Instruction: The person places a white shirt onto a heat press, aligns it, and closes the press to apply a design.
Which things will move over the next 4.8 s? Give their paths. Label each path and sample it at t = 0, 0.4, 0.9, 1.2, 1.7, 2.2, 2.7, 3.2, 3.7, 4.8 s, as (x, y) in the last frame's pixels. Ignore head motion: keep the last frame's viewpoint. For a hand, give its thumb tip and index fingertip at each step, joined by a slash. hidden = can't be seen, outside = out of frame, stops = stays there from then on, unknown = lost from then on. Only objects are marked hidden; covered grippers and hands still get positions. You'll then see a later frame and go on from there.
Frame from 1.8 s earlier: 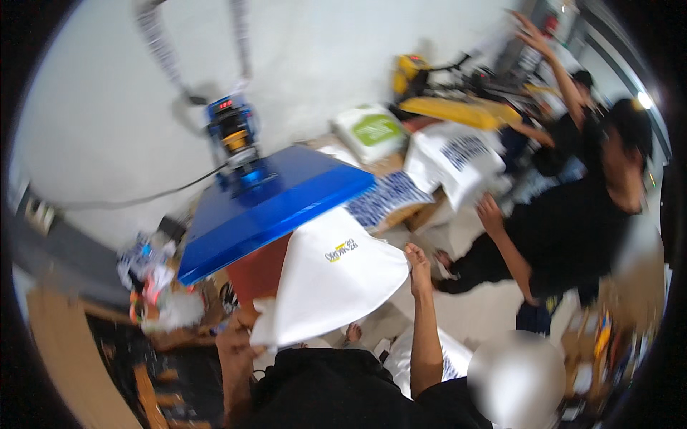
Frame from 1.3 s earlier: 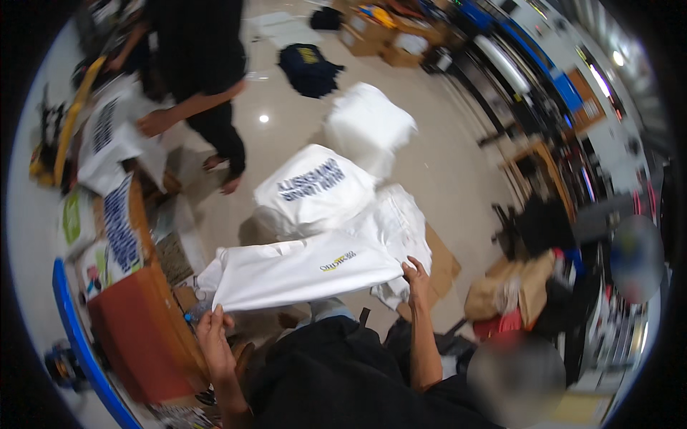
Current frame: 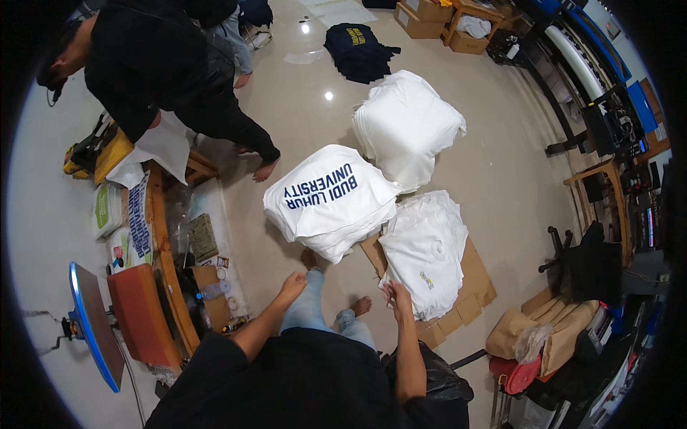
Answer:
white T-shirt with blue lettering: (327, 196) (333, 203) (329, 203) (328, 198) (330, 197) (275, 322) (242, 372) (248, 361) (256, 357) (262, 347)
left hand: (306, 281)/(304, 274) (268, 258)/(266, 254) (299, 244)/(298, 243) (325, 260)/(321, 250) (270, 249)/(254, 238) (206, 376)/(205, 361) (193, 391)/(189, 386) (181, 404)/(175, 398) (191, 412)/(196, 404) (191, 393)/(194, 394)
right hand: (394, 282)/(389, 283) (366, 210)/(364, 215) (363, 209)/(363, 215) (359, 199)/(361, 202) (265, 229)/(270, 224) (206, 365)/(191, 356) (196, 385)/(193, 378) (198, 391)/(192, 387) (194, 409)/(206, 398) (203, 387)/(221, 377)

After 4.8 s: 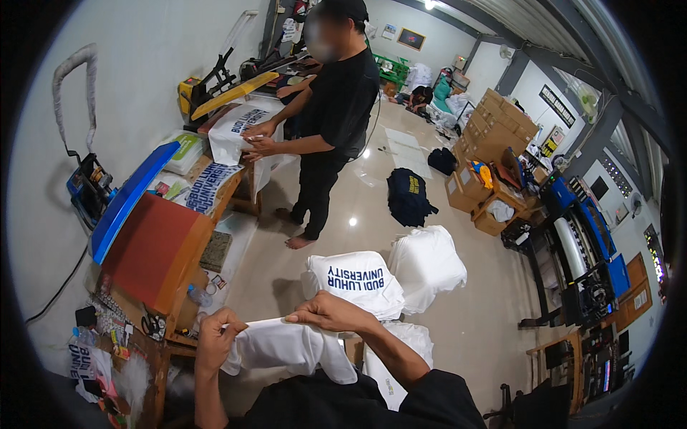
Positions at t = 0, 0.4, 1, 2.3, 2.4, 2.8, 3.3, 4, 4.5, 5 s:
white T-shirt with blue lettering: (284, 347) (275, 337) (259, 336) (307, 324) (307, 325) (291, 327) (256, 328) (204, 285) (198, 249) (206, 261)
left hand: (247, 327)/(241, 332) (255, 319)/(252, 322) (264, 309)/(260, 311) (272, 320)/(269, 311) (263, 320)/(261, 316) (248, 320)/(244, 331) (207, 325)/(210, 334) (166, 310)/(160, 310) (167, 288)/(165, 294) (178, 308)/(180, 316)
right hand: (293, 320)/(307, 325) (310, 313)/(313, 309) (280, 307)/(287, 310) (325, 271)/(341, 286) (336, 272)/(354, 283) (340, 259)/(360, 270) (307, 262)/(332, 271) (247, 214)/(259, 207) (227, 189)/(235, 187) (230, 195)/(237, 202)

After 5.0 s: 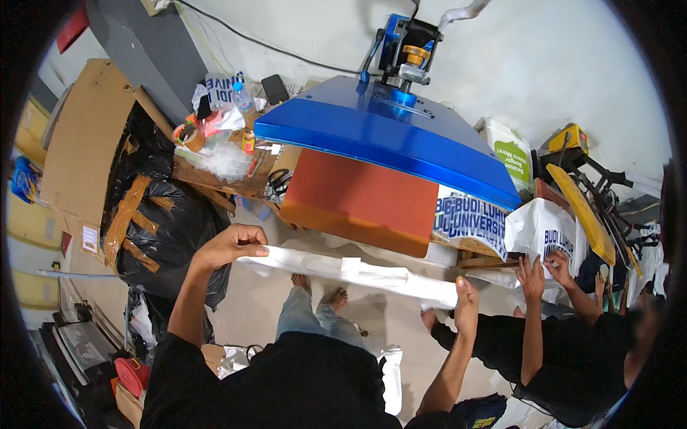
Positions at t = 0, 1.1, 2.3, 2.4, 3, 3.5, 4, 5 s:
white T-shirt with blue lettering: (352, 275) (361, 218) (355, 203) stops
left hand: (269, 250)/(262, 252) (345, 129)/(343, 124) (357, 147)/(354, 129) (357, 149)/(355, 131) (314, 138)/(309, 129) (320, 119)/(312, 119) (281, 179)/(284, 196) (268, 183)/(267, 190)
right hand: (460, 278)/(451, 287) (453, 152)/(457, 153) (378, 142)/(377, 137) (378, 142)/(378, 139) (440, 163)/(448, 160) (449, 153)/(450, 157) (442, 243)/(434, 244) (448, 246)/(446, 248)

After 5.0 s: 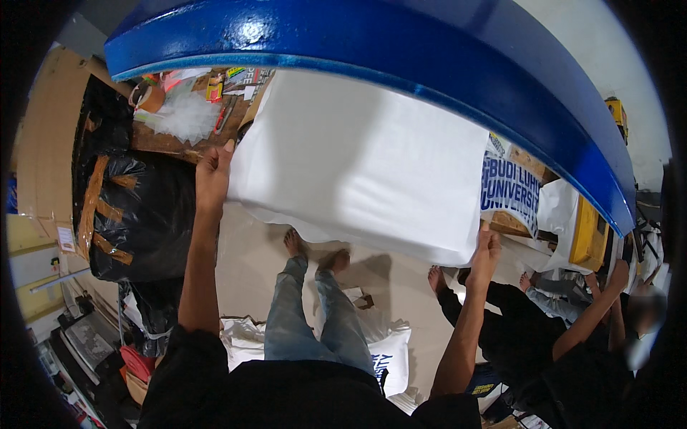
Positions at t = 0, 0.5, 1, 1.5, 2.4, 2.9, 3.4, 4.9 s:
white T-shirt with blue lettering: (356, 166) (367, 160) (371, 162) (367, 162) (357, 163) (364, 179) (364, 179) (360, 154)
left hand: (232, 145)/(233, 154) (329, 185)/(322, 141) (376, 70)/(369, 46) (378, 49)/(377, 28) (245, 143)/(254, 159) (219, 207)/(223, 206) (306, 313)/(301, 301) (416, 203)/(423, 160)
right hand: (484, 226)/(479, 225) (420, 231)/(462, 183) (424, 95)/(445, 71) (426, 79)/(437, 55) (476, 208)/(465, 208) (487, 172)/(496, 174) (478, 136)/(489, 141) (434, 196)/(459, 158)

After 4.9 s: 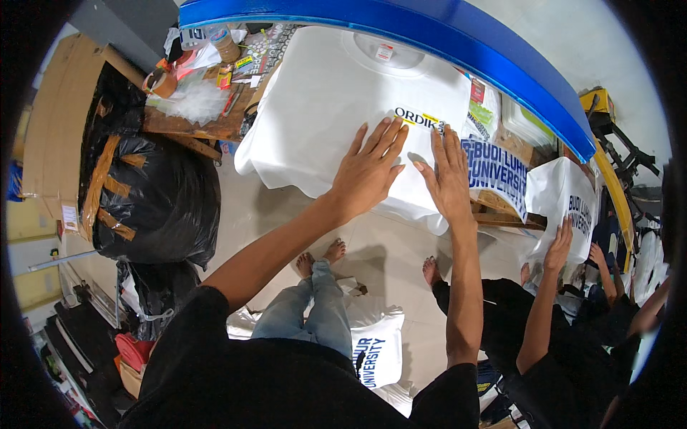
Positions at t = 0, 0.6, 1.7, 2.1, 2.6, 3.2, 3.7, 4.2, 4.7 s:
white T-shirt with blue lettering: (349, 123) (346, 125) (354, 120) (353, 120) (353, 122) (352, 125) (277, 175) (277, 175) (345, 133)
small ORDIK logo transfer film: (420, 118) (424, 111) (427, 124) (425, 125) (425, 125) (427, 127) (427, 170) (427, 170) (423, 123)
left hand: (398, 166)/(402, 127) (419, 157)/(411, 124) (412, 152)/(412, 122) (414, 152)/(412, 123) (413, 152)/(413, 123) (413, 152)/(411, 121) (245, 247)/(238, 225) (249, 259)/(237, 235) (401, 163)/(399, 128)
right hand: (416, 163)/(439, 131) (429, 65)/(398, 74) (420, 151)/(440, 135) (421, 151)/(442, 134) (421, 151)/(442, 135) (421, 150)/(445, 134) (420, 232)/(439, 183) unknown

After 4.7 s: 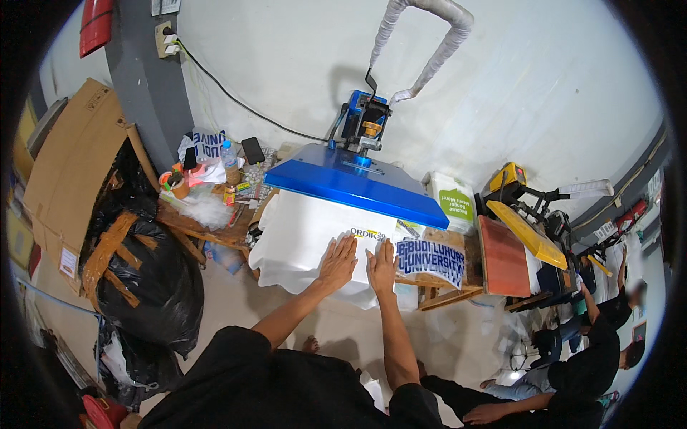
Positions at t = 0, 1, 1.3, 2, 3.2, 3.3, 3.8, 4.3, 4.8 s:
white T-shirt with blue lettering: (320, 245) (315, 249) (318, 248) (329, 246) (331, 249) (335, 246) (335, 234) (336, 226) (336, 226)
blue heat press lid with handle: (357, 184) (357, 184) (357, 184) (357, 184) (357, 184) (357, 184) (357, 184) (357, 184) (322, 212)
left hand: (356, 260)/(354, 239) (360, 255)/(355, 235) (360, 253)/(355, 234) (228, 385)/(226, 387) (356, 247)/(344, 223) (358, 247)/(346, 223) (357, 254)/(343, 231) (325, 355)/(327, 339) (324, 298)/(330, 266)
right hand: (371, 255)/(386, 241) (372, 253)/(385, 242) (373, 253)/(385, 241) (344, 363)/(354, 357) (384, 320)/(396, 309) (386, 318)/(398, 307) (390, 294)/(399, 283) (423, 99)/(434, 82) (325, 167)/(374, 155)

